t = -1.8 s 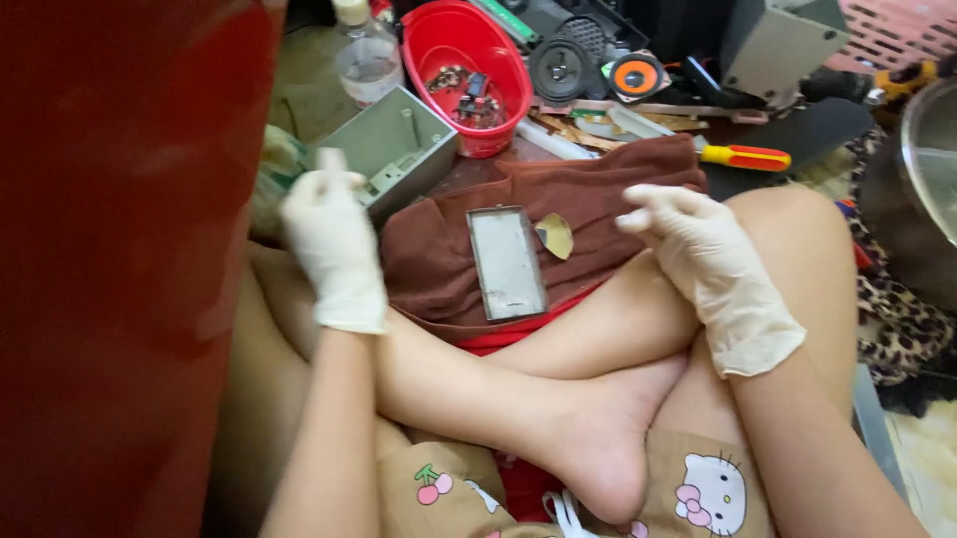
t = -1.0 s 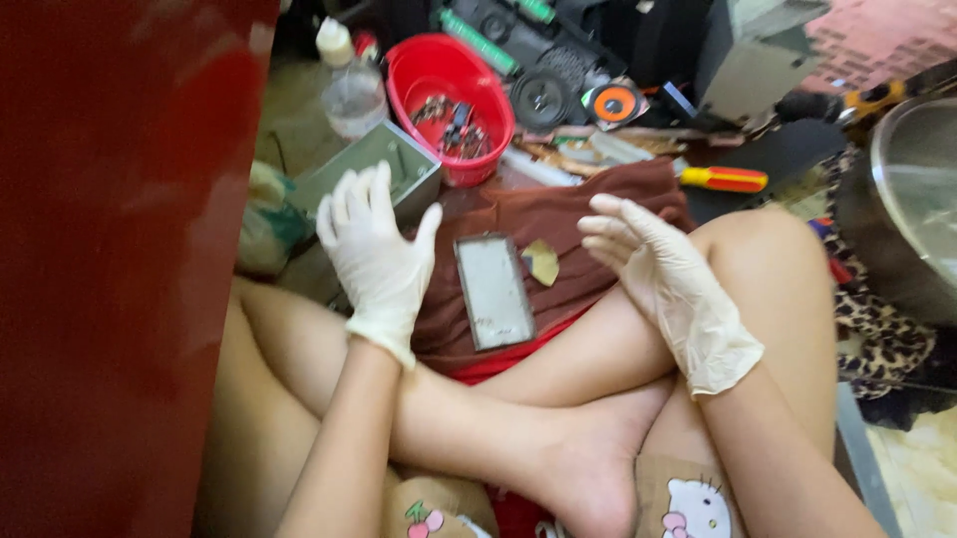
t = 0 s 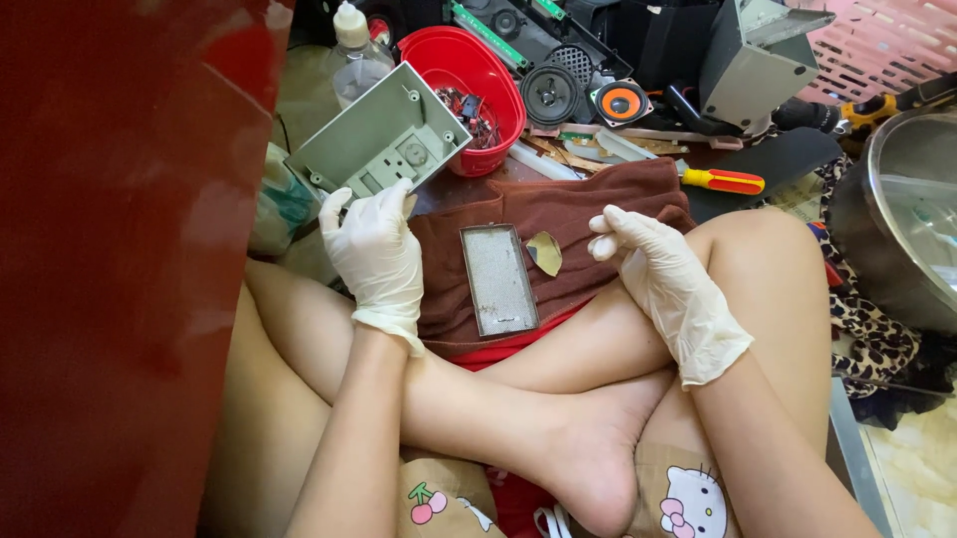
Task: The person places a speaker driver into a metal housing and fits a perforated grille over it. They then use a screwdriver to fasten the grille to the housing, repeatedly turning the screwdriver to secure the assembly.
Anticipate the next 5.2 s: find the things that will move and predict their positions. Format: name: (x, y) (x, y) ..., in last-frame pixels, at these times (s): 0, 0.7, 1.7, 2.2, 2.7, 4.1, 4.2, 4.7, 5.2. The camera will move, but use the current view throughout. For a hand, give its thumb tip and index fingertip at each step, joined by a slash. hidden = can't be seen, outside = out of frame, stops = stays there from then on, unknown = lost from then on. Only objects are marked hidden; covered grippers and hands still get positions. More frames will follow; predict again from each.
gray open speaker housing: (380, 143) (381, 163) (376, 166) (386, 172) stops
speaker driver on gray plate: hidden hidden hidden (427, 251) (424, 248) (385, 165) (364, 167) (441, 184) (486, 221)
small tan scrap piece: (546, 253) (546, 253) (546, 253) (546, 253) (546, 253) (560, 259) (560, 256) (534, 105) hidden
brown cloth: (556, 227) (556, 227) (556, 227) (560, 231) (578, 227) (563, 229) stops
left hand: (414, 190)/(411, 182) (412, 213)/(410, 206) (396, 203)/(387, 180) (419, 229)/(395, 213) (436, 265)/(386, 236) (414, 198)/(319, 171) (390, 201)/(304, 178) (466, 235)/(391, 175) (506, 288)/(400, 172)
right hand: (611, 209)/(597, 217) (613, 213)/(598, 221) (451, 250)/(430, 222) (477, 284)/(472, 282) (485, 289)/(482, 282) (559, 250)/(573, 247) (562, 251)/(569, 246) (535, 117)/(569, 106) (539, 154)/(527, 183)

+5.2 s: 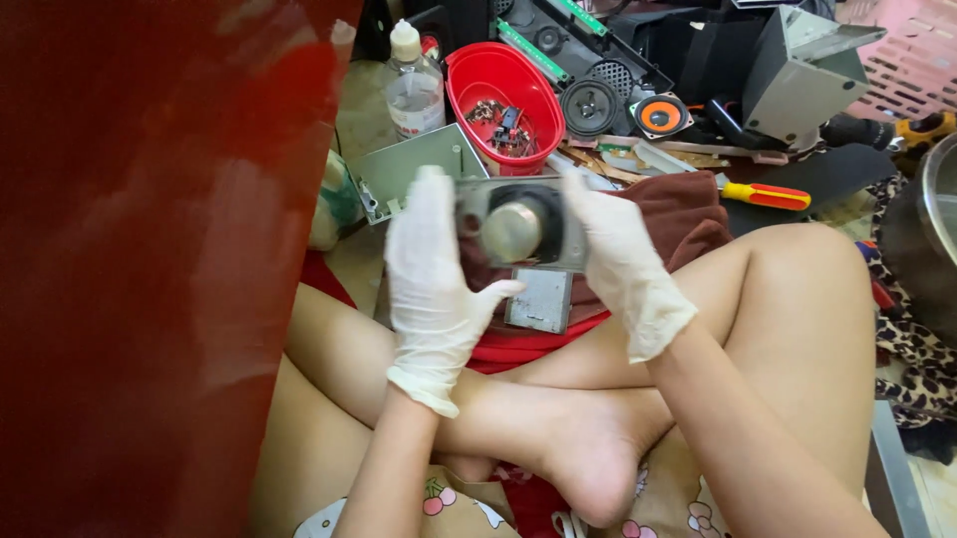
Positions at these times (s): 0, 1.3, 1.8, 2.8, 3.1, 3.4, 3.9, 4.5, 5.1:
perforated metal grille: (540, 294) (540, 294) (566, 270) (469, 250) (436, 247) (420, 240) (416, 233) (472, 236) (575, 248)
speaker driver on gray plate: (516, 224) (627, 220) (644, 217) (620, 221) (558, 233) (517, 237) (519, 258) (514, 244) (514, 244)
left hand: (533, 289)/(439, 174) (496, 285)/(472, 279) (600, 287)/(510, 239) (452, 233)/(463, 238) (391, 226)/(440, 221) (363, 217)/(426, 208) (362, 213)/(433, 204) (467, 252)/(461, 204) (582, 298)/(537, 210)
right hand: (569, 162)/(556, 191) (709, 193)/(688, 203) (722, 192)/(700, 198) (667, 185)/(656, 197) (554, 230)/(556, 218) (520, 255)/(515, 233) (518, 302)/(508, 259) (524, 303)/(525, 263) (591, 261)/(561, 219)

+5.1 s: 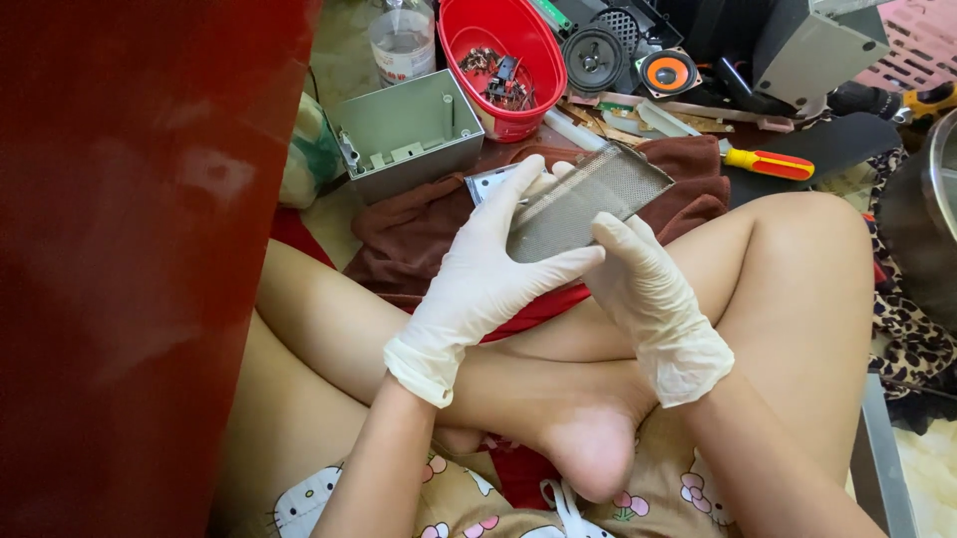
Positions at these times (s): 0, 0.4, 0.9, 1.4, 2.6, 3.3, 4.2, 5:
perforated metal grille: (588, 205) (604, 213) (614, 207) (610, 211) (644, 212) (555, 264) (569, 249) (571, 252)
left hand: (589, 264)/(540, 167) (528, 217)/(529, 195) (587, 281)/(552, 216) (580, 278)/(556, 235) (520, 244)/(498, 217) (535, 204)/(537, 243) (534, 214)/(549, 238) (534, 235)/(543, 249)
right hand: (598, 224)/(565, 179) (627, 212)/(583, 165) (648, 216)/(597, 161) (668, 207)/(593, 156) (695, 155)/(649, 143) (550, 182)/(533, 215) (536, 276)/(528, 214) (540, 293)/(552, 208)

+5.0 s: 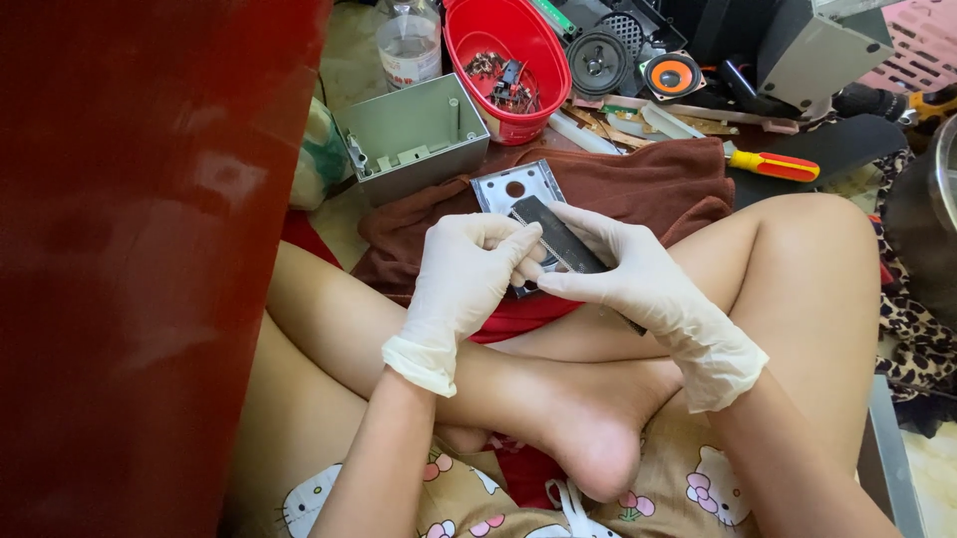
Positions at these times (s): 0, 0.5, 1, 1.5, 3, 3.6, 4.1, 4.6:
perforated metal grille: (571, 251) (580, 240) (576, 244) (574, 247) (634, 214) (669, 226) (689, 219) (631, 176)
speaker driver on gray plate: (522, 202) (522, 202) (522, 202) (522, 202) (522, 202) (537, 250) (552, 257) (529, 234)
left hand: (535, 234)/(544, 248) (547, 220)/(550, 219) (545, 220)/(551, 220) (536, 230)/(540, 232) (461, 197)/(458, 218) (514, 178)/(494, 204) (508, 192)/(502, 218) (457, 201)/(466, 228)
right hand: (542, 291)/(552, 208) (545, 275)/(554, 190) (546, 274)/(548, 196) (546, 281)/(548, 201) (664, 168)/(609, 181) (724, 181)/(639, 188) (749, 189)/(664, 165) (624, 191)/(602, 117)

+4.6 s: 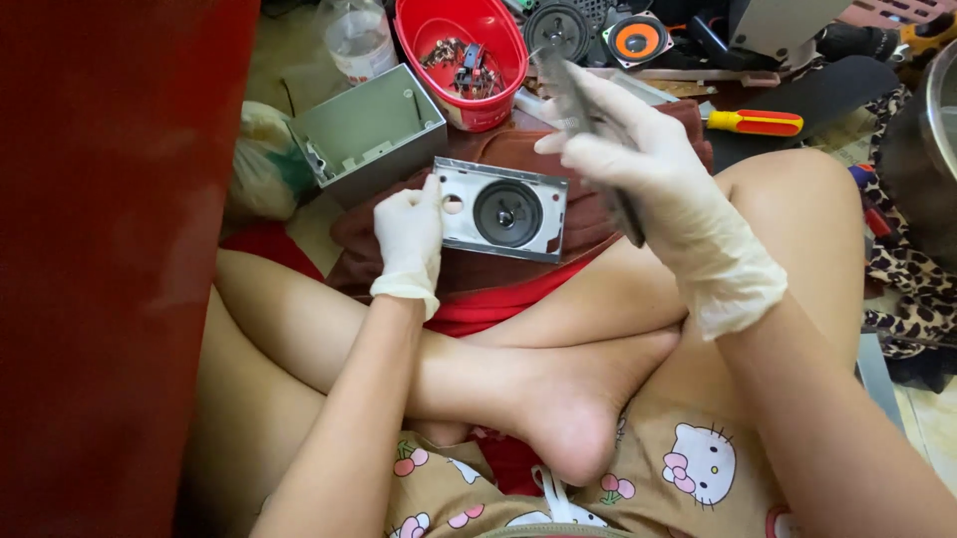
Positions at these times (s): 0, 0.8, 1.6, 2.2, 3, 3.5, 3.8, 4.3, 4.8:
perforated metal grille: (589, 138) (466, 197) (470, 196) (469, 192) (475, 193) (474, 191) (466, 188) (453, 191) (462, 192)
speaker driver on gray plate: (499, 209) (451, 215) (448, 212) (450, 206) (452, 205) (457, 202) (449, 196) (430, 198) (436, 197)
left hand: (433, 181)/(445, 208) (394, 177)/(434, 188) (408, 169)/(427, 189) (420, 174)/(431, 190) stops
right hand: (579, 154)/(556, 77) (472, 248)/(441, 155) (474, 253)/(443, 156) (468, 236)/(446, 154) (467, 230)/(451, 152) (463, 227)/(453, 154) (449, 215)/(433, 151) (451, 220)/(432, 154) (446, 223)/(428, 160)

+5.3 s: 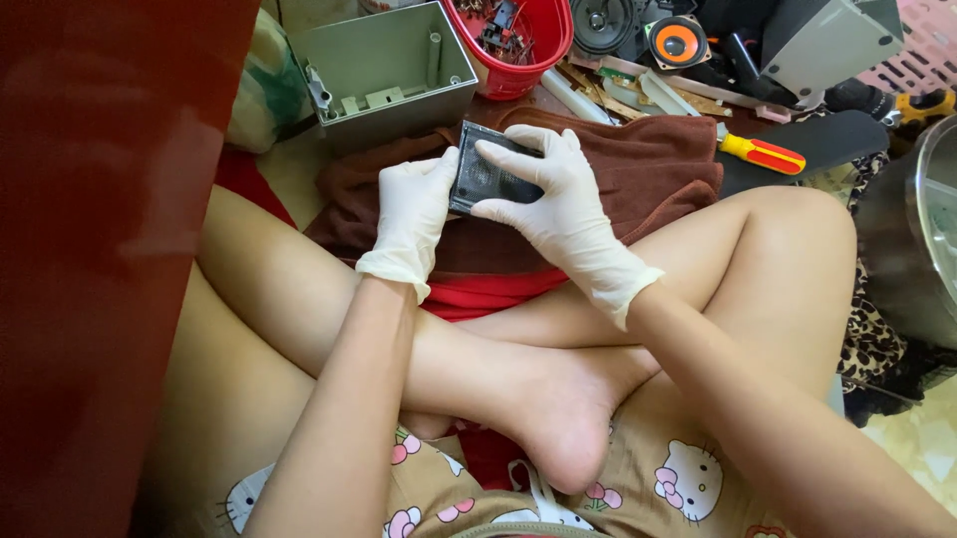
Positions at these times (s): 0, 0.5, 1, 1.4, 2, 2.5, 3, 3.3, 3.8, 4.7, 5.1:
perforated metal grille: (505, 179) (501, 181) (518, 186) (525, 193) stops
speaker driver on gray plate: (501, 184) (497, 187) (519, 189) (529, 197) stops
left hand: (461, 146)/(464, 162) (457, 136)/(466, 159) (464, 155)/(462, 167) (464, 174)/(465, 184) (508, 202)/(474, 175) (502, 189)/(475, 183) (504, 185)/(476, 181) (508, 184)/(472, 178) (515, 200)/(475, 180) (507, 212)/(476, 168) (523, 208)/(467, 165)
right hand: (473, 219)/(477, 149) (477, 210)/(487, 144) (587, 179)/(618, 155) (576, 214)/(588, 169) (578, 206)/(589, 162) (586, 186)/(581, 165) (576, 196)/(575, 174) (569, 199)/(577, 177) (549, 225)/(588, 168) (571, 238)/(580, 160) (562, 226)/(588, 150)

